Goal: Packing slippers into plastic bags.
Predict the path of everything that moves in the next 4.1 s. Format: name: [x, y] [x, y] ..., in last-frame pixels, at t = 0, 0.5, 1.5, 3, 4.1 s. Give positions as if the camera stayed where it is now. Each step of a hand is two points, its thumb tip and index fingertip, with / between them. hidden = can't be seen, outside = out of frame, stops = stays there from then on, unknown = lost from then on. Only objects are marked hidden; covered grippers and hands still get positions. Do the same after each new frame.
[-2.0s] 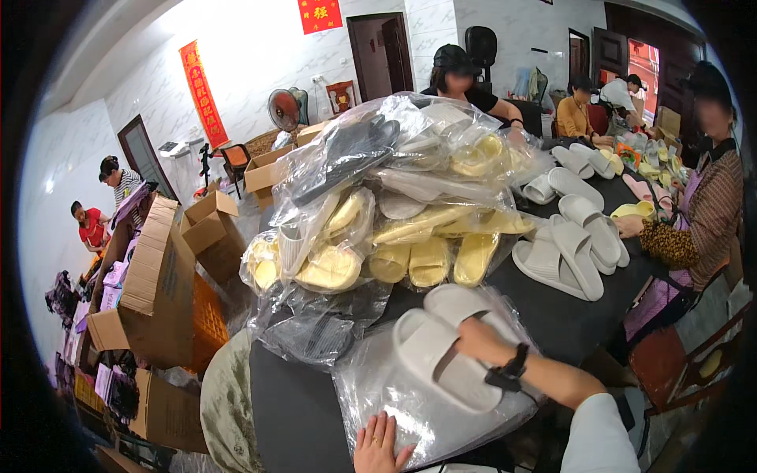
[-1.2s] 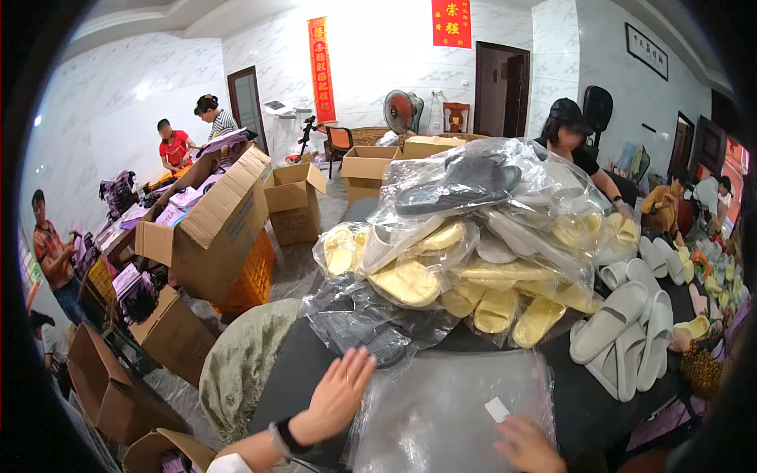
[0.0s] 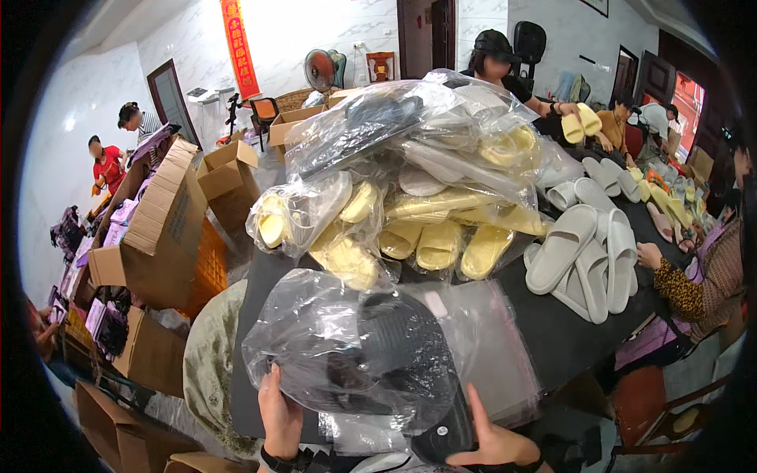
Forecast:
pair of black slippers: [384, 361] [420, 356] [424, 351] [568, 311] [453, 355]
clear plastic bag: [352, 349] [404, 351] [411, 359] [420, 362] [408, 349]
left hand: [275, 366]/[285, 362] [346, 408]/[350, 400] [314, 421]/[312, 420] [378, 425]/[347, 397] [358, 438]/[341, 416]
right hand: [446, 456]/[472, 388] [511, 341]/[514, 320] [520, 377]/[520, 373] [570, 318]/[567, 307] [460, 350]/[451, 339]

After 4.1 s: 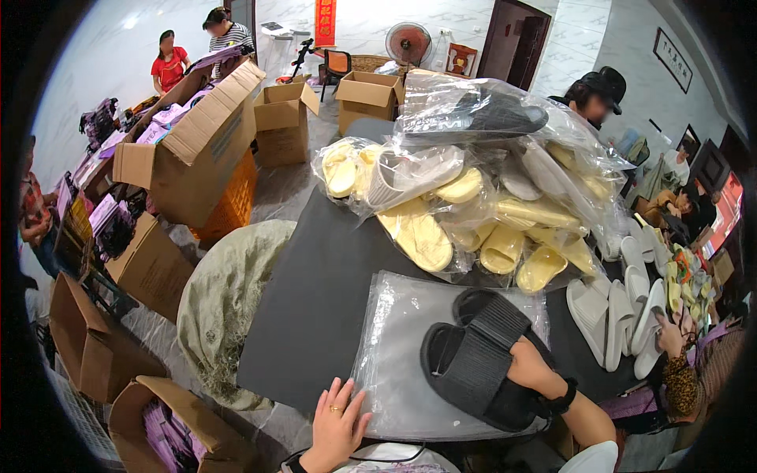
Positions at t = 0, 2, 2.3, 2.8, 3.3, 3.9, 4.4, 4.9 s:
pair of black slippers: [487, 359] [587, 336] stops
left hand: [376, 420]/[366, 393] [402, 429]/[409, 403] [411, 399]/[404, 374] [399, 383]/[377, 353] [386, 386]/[365, 357] [380, 386]/[364, 357] [382, 382]/[365, 354] [423, 400]/[410, 367]
right hand: [498, 357]/[492, 344] [540, 371]/[538, 350] [525, 352]/[512, 348] [529, 352]/[515, 346] [514, 356]/[503, 352] [522, 355]/[513, 350] [523, 351]/[515, 347] [523, 324]/[501, 323]

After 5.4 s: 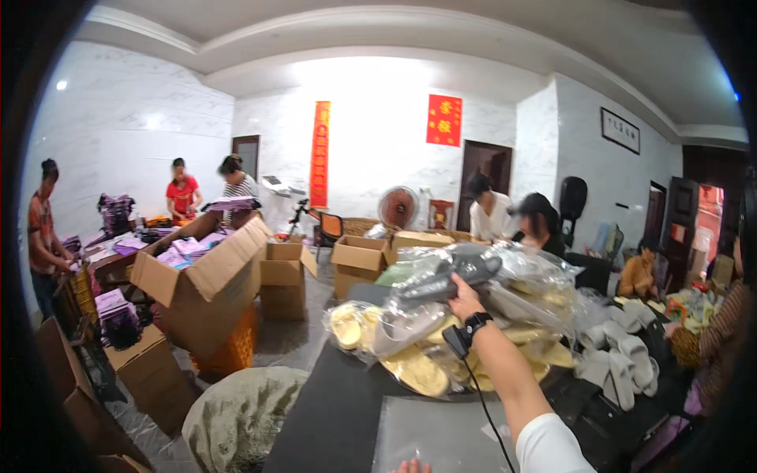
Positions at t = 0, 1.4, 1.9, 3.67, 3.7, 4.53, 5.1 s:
pair of black slippers: [447, 279] [449, 466] [449, 470] [445, 467] [443, 467] [592, 420] outside
clear plastic bag: [444, 277] [454, 459] [455, 462] [465, 448] [463, 449] [455, 451] [473, 435]
left hand: outside/[426, 466] outside [340, 466]/[333, 453] [368, 467]/outside [368, 467]/[370, 472] outside/[366, 467] outside
right hand: [451, 272]/[451, 273] [551, 448]/[543, 455] [533, 468]/outside outside/[474, 449] outside/[470, 449] [607, 415]/[605, 408] outside/[429, 467]

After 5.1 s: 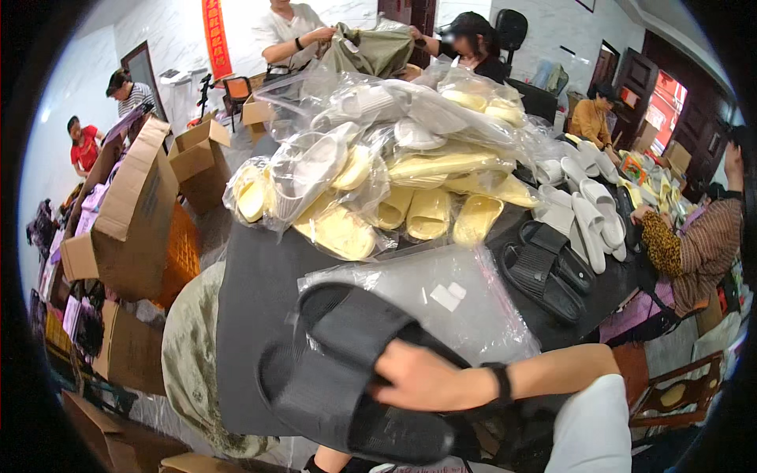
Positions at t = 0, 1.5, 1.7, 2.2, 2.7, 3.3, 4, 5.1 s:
pair of black slippers: [355, 376] [585, 210] [575, 218] stops
pair of light grey ribbed slippers: [305, 171] [305, 171] [305, 171] [305, 171] [298, 172] [296, 124] [408, 318] [395, 326]
clear plastic bag: [305, 166] [305, 166] [305, 166] [305, 166] [299, 164] [300, 112] [409, 319] [406, 323]
left hand: [365, 397]/[365, 369] [381, 405]/[357, 371] [375, 408]/[349, 376] [360, 387]/[352, 362] [268, 211]/[277, 214] [241, 182]/[263, 177] [345, 414]/[342, 401] [524, 409]/[517, 417]
right hand: [377, 393]/[378, 368] [581, 207]/[587, 185] [482, 242]/[467, 234] [404, 298]/[388, 304] [395, 300]/[380, 305] [395, 299]/[379, 304] [422, 289]/[407, 282] unknown

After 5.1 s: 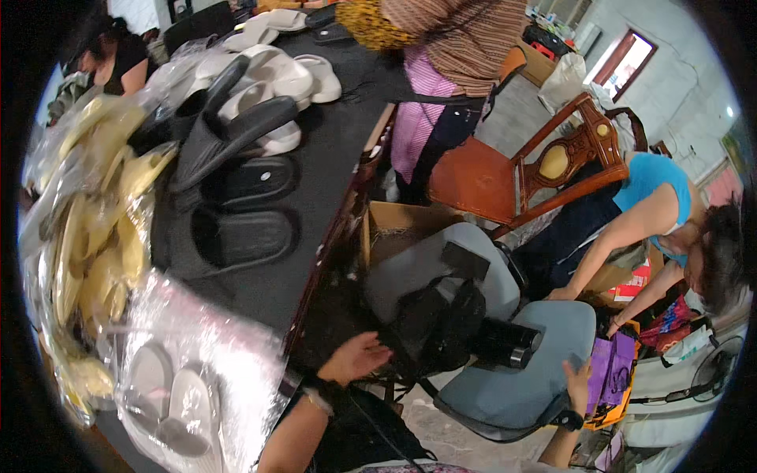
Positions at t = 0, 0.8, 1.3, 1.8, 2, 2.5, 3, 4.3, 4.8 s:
clear plastic bag: [183, 384] [183, 384] [183, 384] [183, 384] [183, 384] [183, 384] [183, 384] [183, 384] [200, 370]
grey office chair: [485, 331] [464, 328] [473, 330] [449, 305] [449, 286] hidden hidden hidden hidden
left hand: [372, 333]/[379, 337] [356, 310]/[347, 298] [372, 306]/[362, 299] [354, 294]/[347, 291] [406, 281]/[400, 278] [271, 438]/[243, 404] outside [229, 447]/[196, 450] [225, 453]/[192, 455]
right hand: [565, 364]/[589, 355] [561, 379]/[587, 351] [563, 393]/[587, 359] [516, 211]/[537, 204] [473, 269]/[488, 248] [348, 330]/[328, 312] [175, 233]/[141, 206] [175, 322]/[175, 307] [217, 336]/[187, 275]

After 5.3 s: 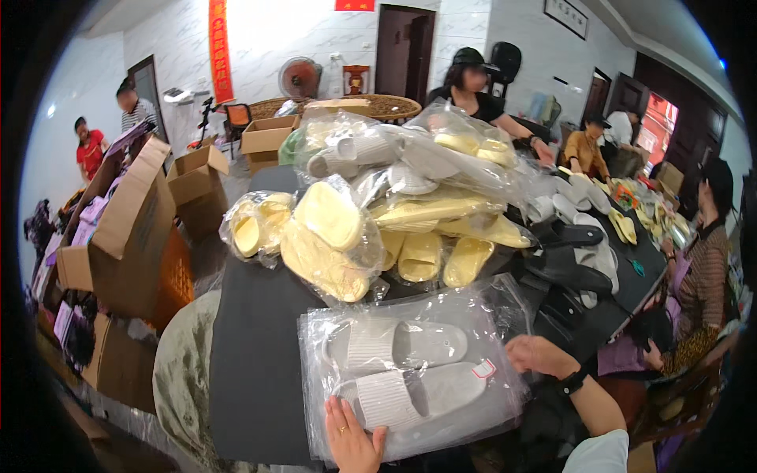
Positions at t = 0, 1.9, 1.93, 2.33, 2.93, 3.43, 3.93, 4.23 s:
pair of light grey ribbed slippers: [408, 369] [447, 370] [431, 372] [396, 362] [570, 218] [553, 225] stops
clear plastic bag: [416, 364] [385, 379] [385, 380] [402, 369] [402, 369] [402, 369] hidden hidden
bagged pair of yellow slippers: [329, 240] [329, 240] [329, 240] [329, 240] [329, 240] [329, 236] [379, 375] [386, 382]
right hand: [521, 352]/[514, 356] [461, 374]/[461, 366] [450, 380]/[449, 372] [398, 362]/[396, 358] [525, 218]/[528, 206] [351, 221]/[365, 216] [497, 370]/[474, 354] [507, 375]/[507, 356]

